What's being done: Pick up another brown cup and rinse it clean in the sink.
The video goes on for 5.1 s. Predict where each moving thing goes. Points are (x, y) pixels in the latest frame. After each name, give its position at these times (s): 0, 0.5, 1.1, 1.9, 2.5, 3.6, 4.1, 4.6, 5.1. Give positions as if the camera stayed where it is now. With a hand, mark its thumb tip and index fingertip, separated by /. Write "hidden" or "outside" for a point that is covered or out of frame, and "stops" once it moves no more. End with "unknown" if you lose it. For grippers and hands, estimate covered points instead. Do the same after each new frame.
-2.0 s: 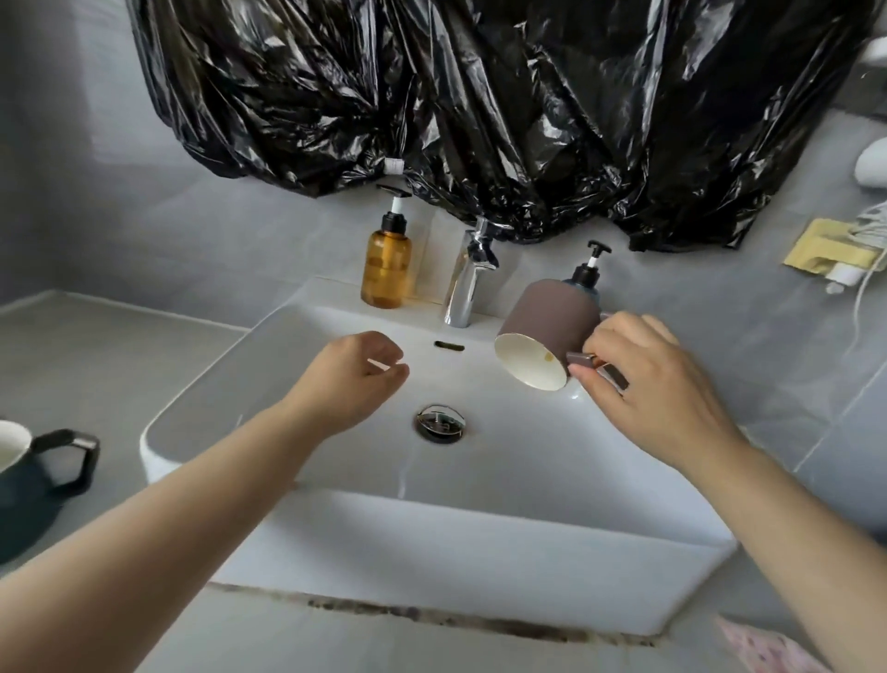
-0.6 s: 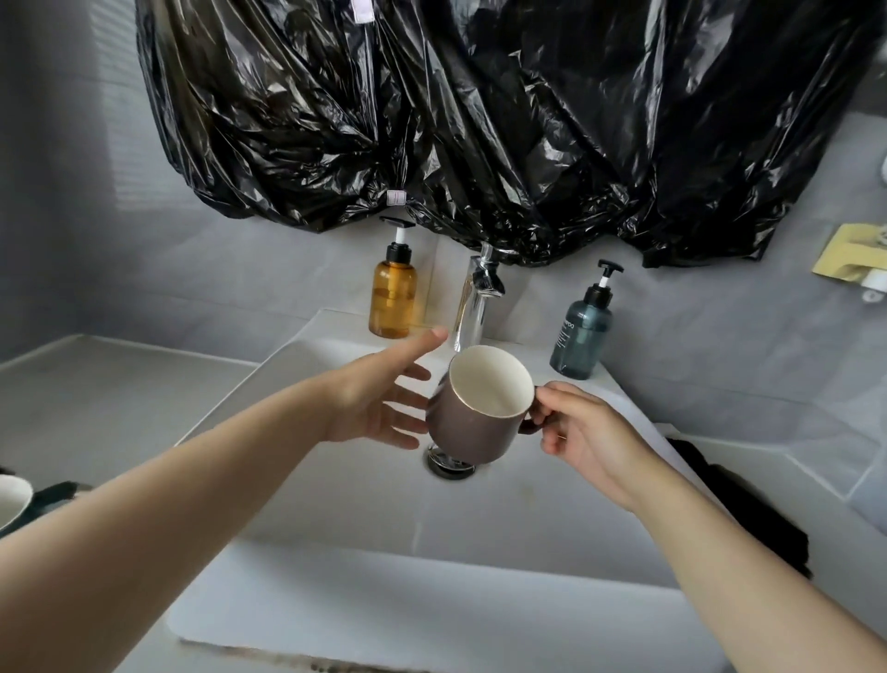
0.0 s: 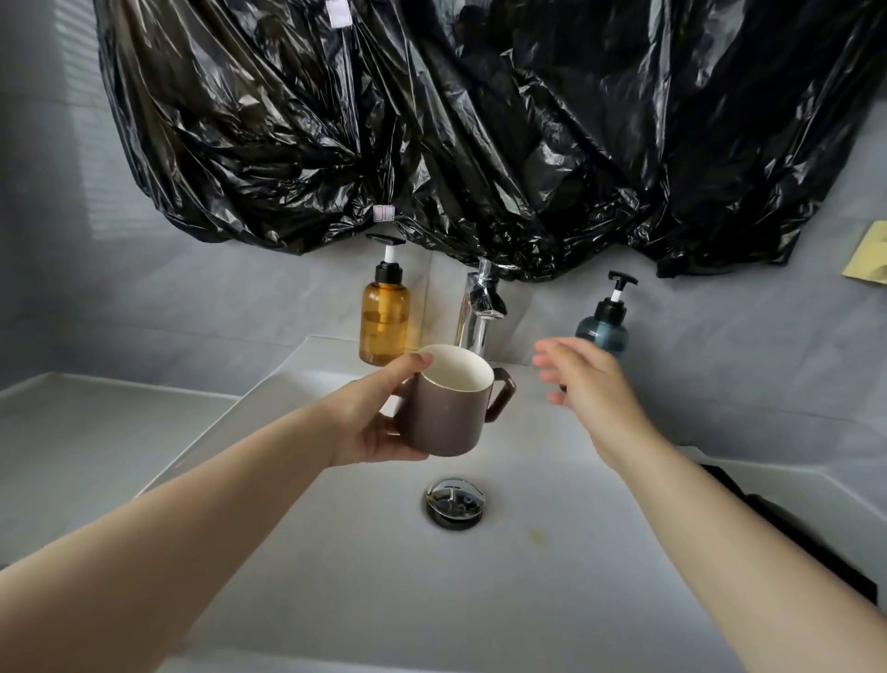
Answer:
brown mug: (448, 401) (450, 391) (469, 403) (452, 383) (476, 389) (477, 411) (446, 397) (477, 393) (490, 427)
chrome faucet lever: (492, 268) (494, 261) (496, 244) stops
left hand: (434, 365)/(422, 399) (440, 356)/(428, 382) (455, 366)/(448, 399) (432, 355)/(427, 356) (450, 368)/(461, 362) (453, 385)/(469, 374) (457, 376)/(451, 333) (451, 397)/(452, 351) (473, 406)/(463, 428)
right hand: (547, 342)/(533, 345) (512, 254)/(493, 273) (505, 278)/(490, 280) (502, 399)/(497, 397) (526, 387)/(521, 390) (532, 385)/(530, 408) (500, 413)/(493, 428) (521, 379)/(529, 389) (517, 378)/(521, 403)

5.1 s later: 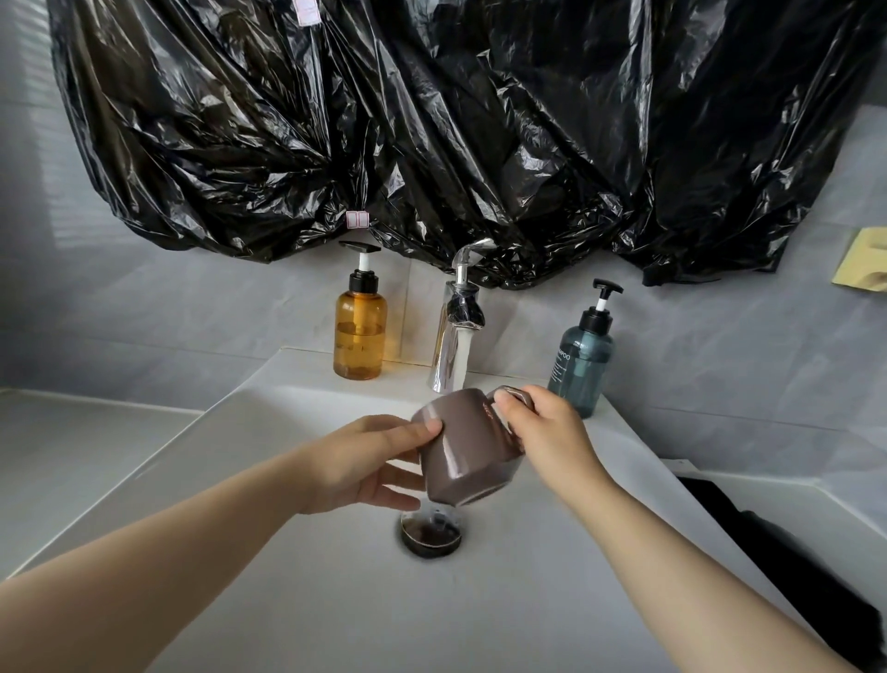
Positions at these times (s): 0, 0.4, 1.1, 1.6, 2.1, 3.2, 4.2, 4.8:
brown mug: (467, 445) (444, 432) (441, 417) (464, 421) (445, 424) (466, 434) (464, 423) (430, 409)
left hand: (447, 424)/(439, 447) (421, 392)/(440, 428) (424, 391)/(429, 414) (422, 404)/(434, 401) (433, 393)/(443, 424) (419, 399)/(428, 415) (435, 386)/(438, 423) (410, 364)/(428, 413)
right hand: (497, 392)/(501, 419) (480, 419)/(487, 423) (469, 393)/(470, 431) (475, 380)/(459, 416) (469, 382)/(447, 416) (471, 385)/(464, 423) (499, 377)/(459, 413) (468, 397)/(434, 415)

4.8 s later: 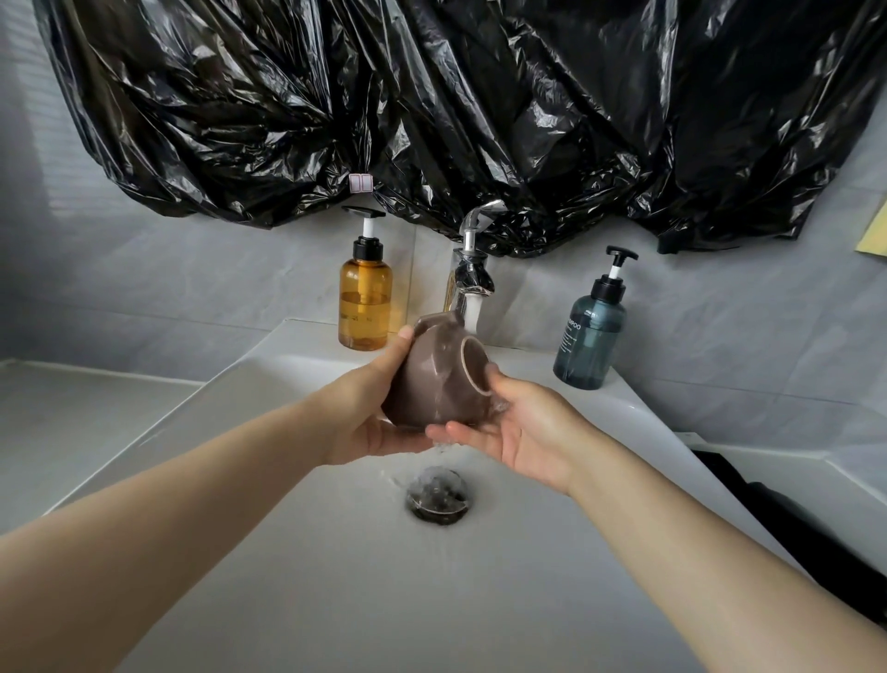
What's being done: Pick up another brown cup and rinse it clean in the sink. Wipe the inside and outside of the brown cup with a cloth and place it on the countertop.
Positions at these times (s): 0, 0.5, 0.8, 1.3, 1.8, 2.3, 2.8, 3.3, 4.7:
brown mug: (438, 377) (429, 380) (433, 377) (436, 387) (431, 387) (432, 386) (496, 377) (579, 295) (517, 425)
chrome faucet lever: (482, 214) (482, 214) (482, 214) (482, 214) (476, 221) (479, 244) stops
left hand: (418, 331)/(436, 382) (450, 344)/(397, 352) (472, 379)/(419, 341) (460, 401)/(433, 342) (450, 394)/(425, 344) (447, 403)/(428, 347) (427, 411)/(409, 357) (420, 383)/(404, 369) (545, 452)/(500, 383)
right hand: (477, 365)/(442, 383) (496, 357)/(457, 390) (497, 347)/(451, 403) (513, 366)/(495, 406) (477, 222)/(477, 185) (506, 375)/(493, 391) (532, 370)/(551, 391) (616, 336)/(628, 339) (713, 462)/(680, 465)

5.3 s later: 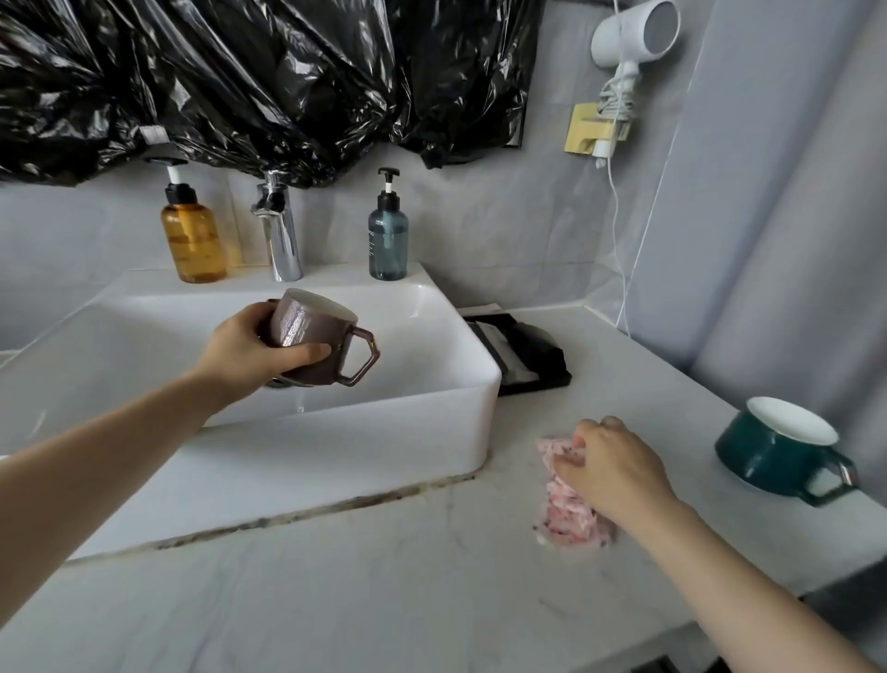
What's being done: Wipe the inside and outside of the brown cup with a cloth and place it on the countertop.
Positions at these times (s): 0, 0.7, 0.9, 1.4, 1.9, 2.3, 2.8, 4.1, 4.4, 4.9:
brown mug: (310, 337) (312, 335) (304, 321) (261, 261) (275, 293) (277, 304) (265, 288) (239, 280) (250, 289) (265, 292)
pink spotted cloth: (571, 500) (550, 415) (478, 312) (328, 242) (340, 277) (301, 282) (307, 291) (268, 308) (270, 343) (278, 336)
left hand: (324, 351)/(305, 315) (331, 349)/(304, 316) (322, 329)/(295, 305) (274, 270)/(259, 247) (281, 306)/(272, 274) (283, 315)/(277, 284) (265, 290)/(262, 275) (195, 235)/(245, 258) (215, 240)/(245, 260) (233, 253)/(267, 264)
right hand: (557, 450)/(580, 442) (550, 316)/(544, 343) (491, 201)/(482, 212) (361, 180)/(358, 186) (357, 232)/(365, 214) (323, 261)/(296, 255) (310, 281)/(301, 257) (261, 307)/(245, 279) (255, 329)/(251, 313) (282, 316)/(284, 317)

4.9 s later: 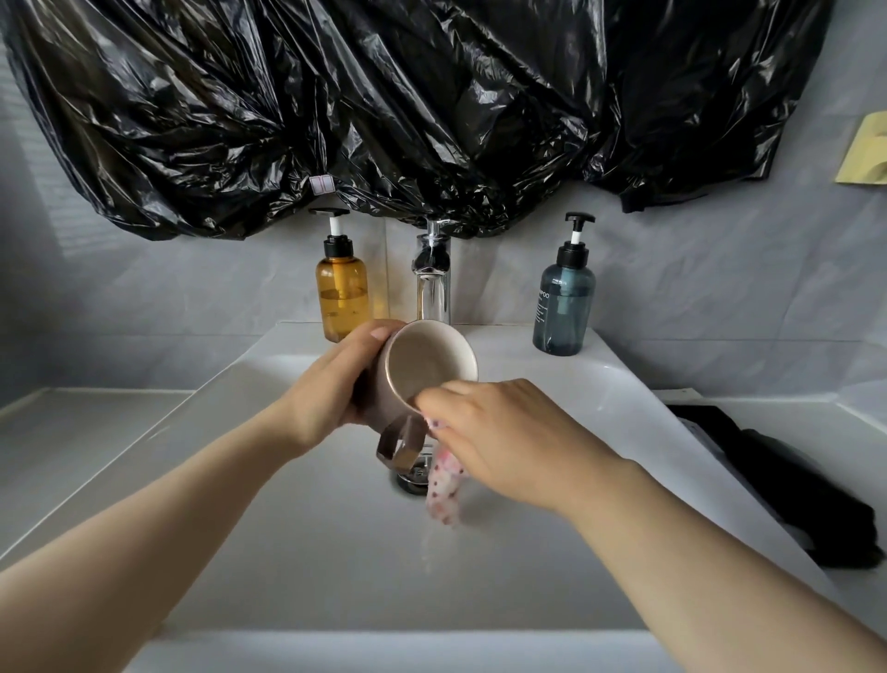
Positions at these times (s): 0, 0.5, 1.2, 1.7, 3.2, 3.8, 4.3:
brown mug: (419, 377) (418, 381) (430, 388) (431, 375) (429, 380) (444, 374) (437, 384)
pink spotted cloth: (443, 479) (458, 488) (456, 504) (472, 499) (477, 499) (456, 502) (487, 510)
left hand: (387, 327)/(423, 338) (415, 351)/(419, 325) (430, 352)/(431, 334) (413, 354)/(417, 320) (420, 350)/(421, 349) (432, 352)/(423, 358) (435, 367)/(431, 350)
right hand: (439, 419)/(443, 425) (450, 432)/(424, 417) (397, 441)/(434, 452) (421, 415)/(432, 419) (436, 416)/(439, 419) (424, 422)/(444, 441) (451, 427)/(455, 436)

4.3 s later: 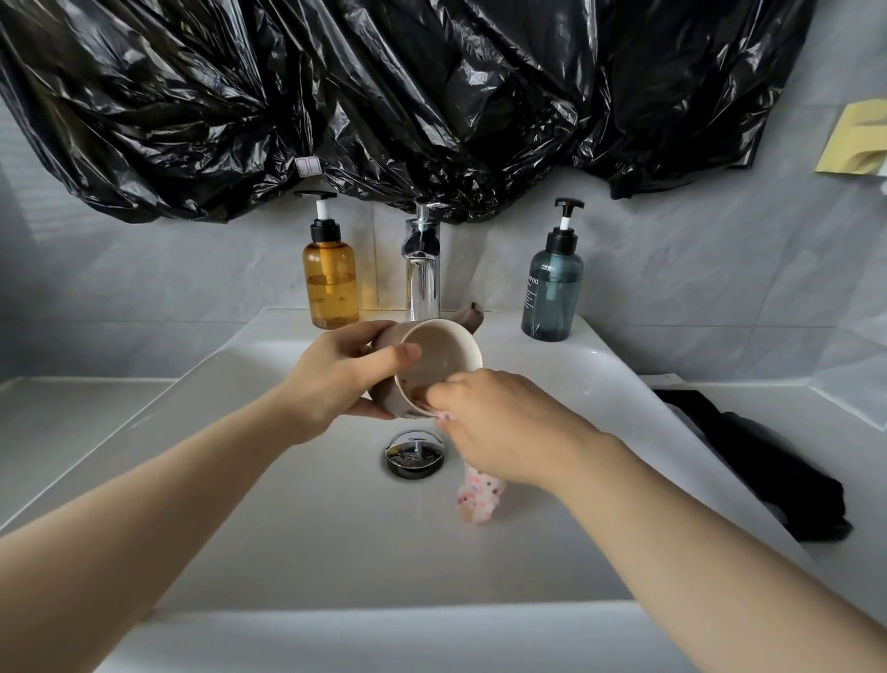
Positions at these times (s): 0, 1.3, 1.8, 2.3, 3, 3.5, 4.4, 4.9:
pink spotted cloth: (478, 491) (473, 477) (463, 483) (488, 476) (484, 479) (461, 476) (464, 497) (459, 443)
left hand: (426, 351)/(421, 334) (421, 343)/(406, 335) (426, 339)/(412, 341) (414, 357)/(404, 349) (426, 361)/(406, 396) (431, 335)/(421, 371) (440, 347)/(414, 377) (411, 325)/(407, 359)
right hand: (442, 411)/(446, 420) (443, 403)/(457, 419) (409, 429)/(434, 435) (456, 409)/(446, 417) (457, 414)/(442, 423) (431, 404)/(453, 422) (454, 421)/(456, 444) (429, 401)/(406, 376)

